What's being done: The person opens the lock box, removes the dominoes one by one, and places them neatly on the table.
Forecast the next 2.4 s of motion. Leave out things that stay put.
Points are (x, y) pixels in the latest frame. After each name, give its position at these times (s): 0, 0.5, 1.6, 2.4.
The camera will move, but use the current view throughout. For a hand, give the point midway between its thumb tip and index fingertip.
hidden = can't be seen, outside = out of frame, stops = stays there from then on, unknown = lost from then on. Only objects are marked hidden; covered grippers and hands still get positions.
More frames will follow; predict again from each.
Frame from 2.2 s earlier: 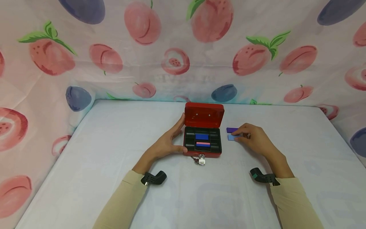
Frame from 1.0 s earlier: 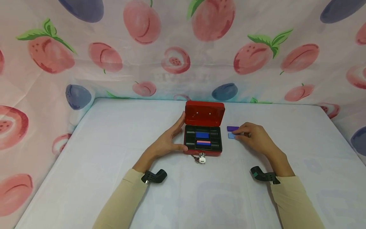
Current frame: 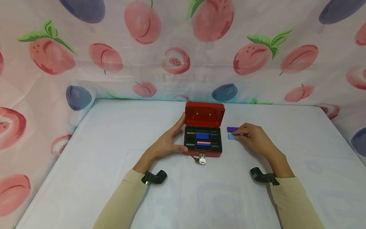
right hand: (235, 137) (235, 137) (233, 133) (220, 130)

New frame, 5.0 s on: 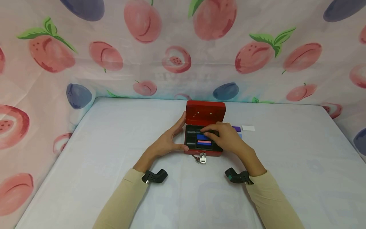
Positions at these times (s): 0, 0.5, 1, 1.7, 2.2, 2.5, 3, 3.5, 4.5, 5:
blue domino: (203, 137) (203, 138) (203, 138) (203, 138) (203, 138) (202, 138) (202, 138) (203, 137) (221, 128) (236, 130)
right hand: (204, 133) (204, 134) (204, 135) (204, 137) (203, 138) (203, 139) (203, 139) (204, 137) (223, 127) (238, 129)

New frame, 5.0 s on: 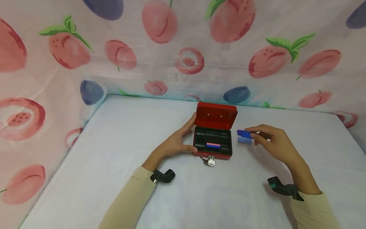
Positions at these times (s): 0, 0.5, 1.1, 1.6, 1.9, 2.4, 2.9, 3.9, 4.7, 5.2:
blue domino: (247, 134) (255, 135) (258, 136) (260, 141) stops
right hand: (249, 134) (258, 134) (262, 136) (263, 139) stops

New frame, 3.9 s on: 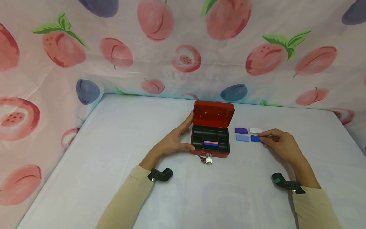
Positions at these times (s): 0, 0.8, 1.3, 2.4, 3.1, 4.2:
right hand: (260, 137) (260, 136) (261, 136) (261, 135) (264, 132) (253, 129)

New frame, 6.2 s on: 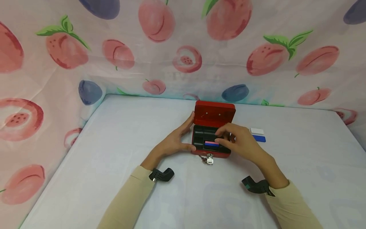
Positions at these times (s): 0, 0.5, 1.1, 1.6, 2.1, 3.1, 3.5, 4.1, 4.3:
dark blue domino: (212, 145) (209, 145) (209, 145) (210, 145) (210, 144) (215, 138) stops
right hand: (217, 139) (213, 146) (213, 147) (213, 147) (213, 146) (219, 140) stops

